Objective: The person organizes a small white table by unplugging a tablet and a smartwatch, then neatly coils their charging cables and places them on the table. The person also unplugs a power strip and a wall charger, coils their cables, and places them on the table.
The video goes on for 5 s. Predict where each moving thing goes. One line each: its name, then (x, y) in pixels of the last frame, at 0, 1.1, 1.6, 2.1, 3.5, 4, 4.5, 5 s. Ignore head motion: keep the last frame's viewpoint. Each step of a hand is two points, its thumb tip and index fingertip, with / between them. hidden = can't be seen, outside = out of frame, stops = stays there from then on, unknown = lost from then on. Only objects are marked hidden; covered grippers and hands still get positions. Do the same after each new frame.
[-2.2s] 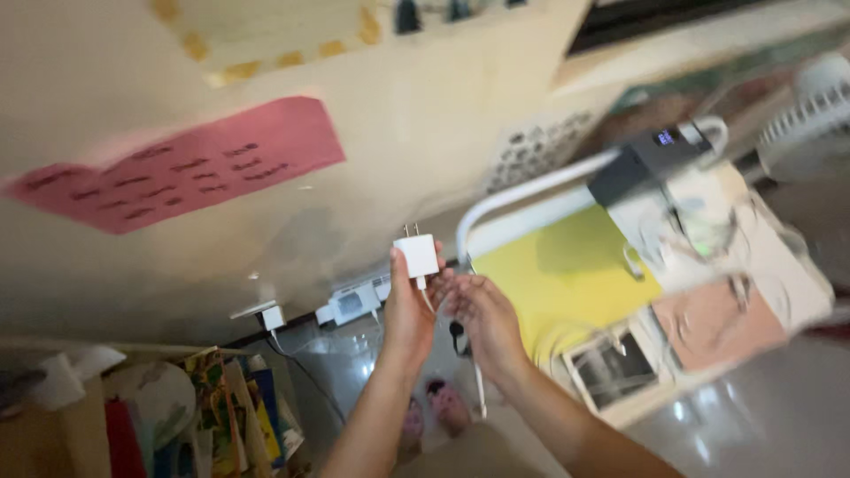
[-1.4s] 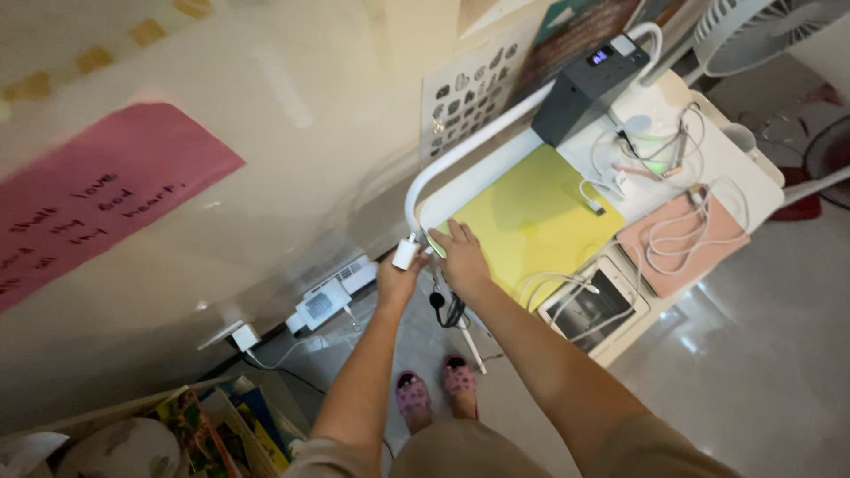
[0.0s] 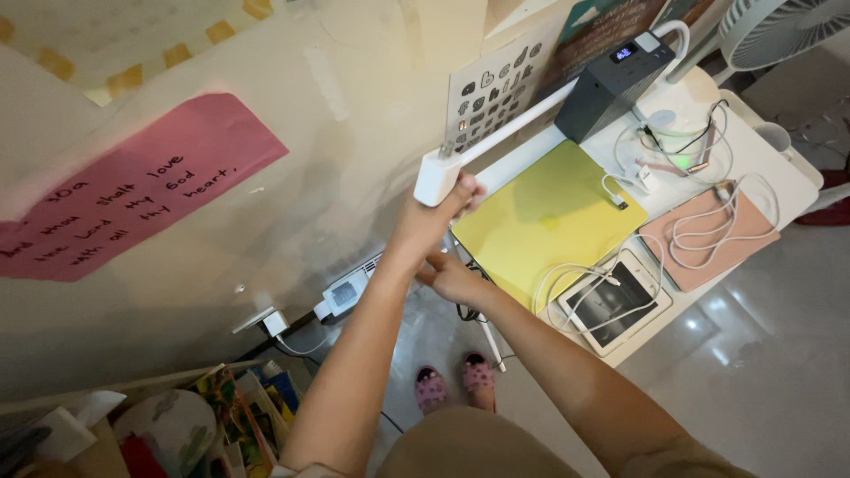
small white charger with cable: (436, 179) (449, 239) (470, 148) (428, 146) (521, 107) (478, 141) (483, 194) (511, 202)
left hand: (469, 178)/(469, 177) (485, 251)/(493, 230) (513, 145)/(507, 166) (464, 140)/(460, 143) (567, 140)/(585, 115) (485, 144)/(493, 122) (489, 203)/(484, 186) (500, 222)/(495, 197)
right hand: (414, 272)/(409, 254) (563, 142)/(563, 150) (488, 263)/(464, 247) (595, 186)/(580, 194) (527, 243)/(514, 246) (632, 166)/(628, 169) (576, 191)/(572, 193) (579, 208)/(582, 207)

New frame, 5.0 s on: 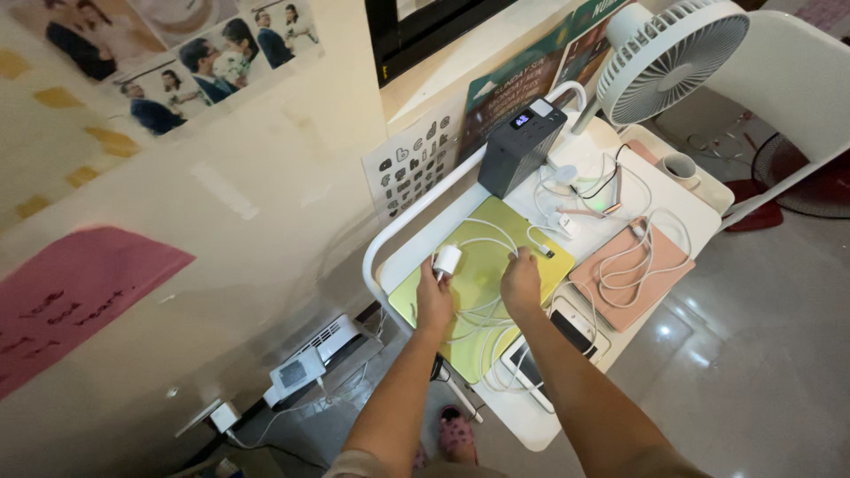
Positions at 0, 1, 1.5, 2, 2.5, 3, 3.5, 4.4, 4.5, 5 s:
square white charger with cable: (223, 417) (223, 417) (223, 417) (223, 417) (223, 417) (234, 393) (257, 419) (222, 411) (210, 409) (186, 353)
small light gray e-reader: (296, 372) (296, 372) (296, 372) (296, 372) (296, 372) (296, 372) (296, 372) (278, 349) (260, 347) (248, 301)
left hand: (440, 281)/(432, 257) (387, 254)/(393, 234) (133, 430)/(158, 367) outside/(110, 476) (197, 463)/(207, 436) (235, 399)/(240, 392) (258, 425)/(264, 418) (196, 424)/(214, 406) (181, 420)/(196, 403) (151, 351)/(164, 342)
right hand: (512, 257)/(515, 255) (471, 245)/(479, 224) (317, 278)/(282, 277) (213, 351)/(182, 357) (213, 360)/(193, 367) (229, 364)/(218, 368) (254, 369)/(253, 365) (299, 358)/(299, 354) (281, 363)/(282, 353) (286, 333)/(289, 308)

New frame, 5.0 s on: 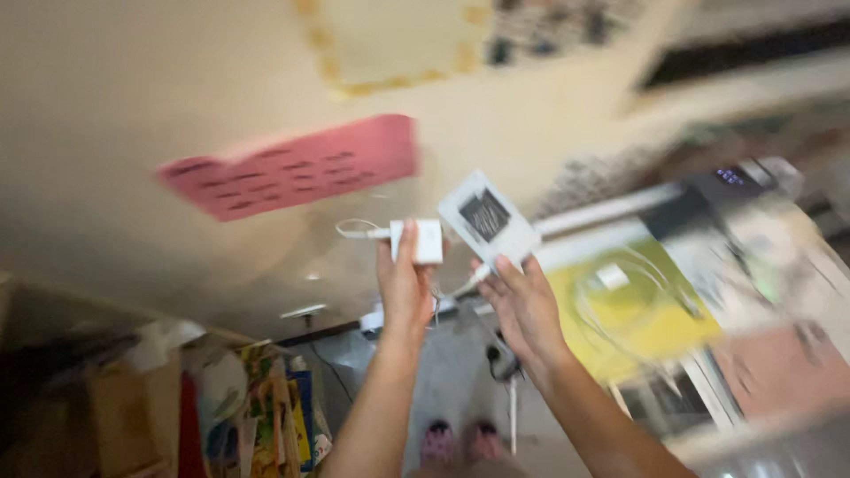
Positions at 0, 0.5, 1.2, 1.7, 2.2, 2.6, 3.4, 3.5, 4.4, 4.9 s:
square white charger with cable: (417, 242) (608, 252) (828, 288) hidden hidden hidden hidden hidden outside outside
small light gray e-reader: (489, 222) (741, 285) outside outside outside outside outside outside (816, 321) (838, 344)
left hand: (407, 227)/(406, 226) (603, 237)/(566, 236) (797, 282)/(793, 261) (843, 273)/(814, 263) outside/(838, 256) outside/(843, 260) outside outside (796, 305)/(803, 288) (809, 308)/(845, 308)
right hand: (504, 260)/(504, 244) (724, 335)/(716, 314) outside outside outside outside outside outside/(834, 247) outside outside

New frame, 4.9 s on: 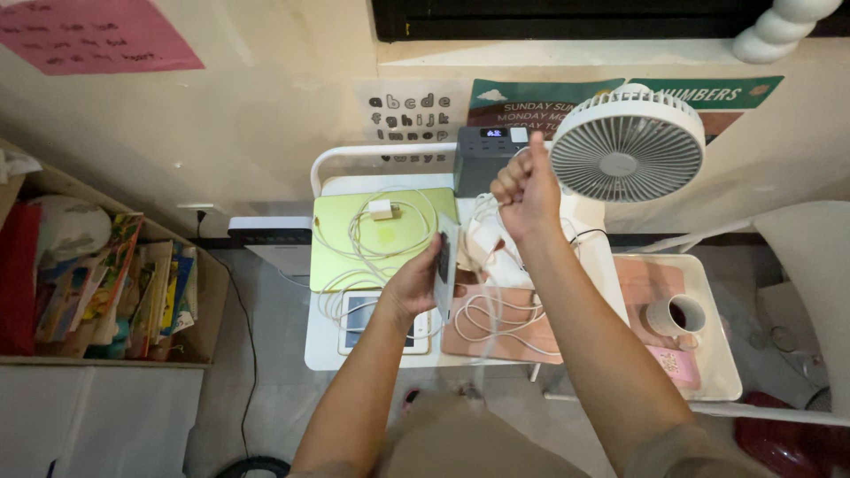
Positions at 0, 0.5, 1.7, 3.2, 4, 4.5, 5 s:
square white charger with cable: (483, 239) hidden hidden (594, 278) stops
small light gray e-reader: (446, 266) (442, 234) (522, 257) (525, 276) (510, 302) (594, 330) (606, 334)
left hand: (435, 231)/(477, 245) (419, 214)/(457, 222) (507, 234)/(523, 233) (513, 258)/(513, 257) (507, 297)/(496, 286) (588, 332)/(577, 313) (591, 341)/(581, 316)
right hand: (538, 136)/(529, 167) (452, 280)/(478, 226) (532, 241)/(541, 233) (593, 282)/(606, 265) (598, 286)/(622, 268) (611, 299)/(610, 295) (617, 319)/(619, 310)

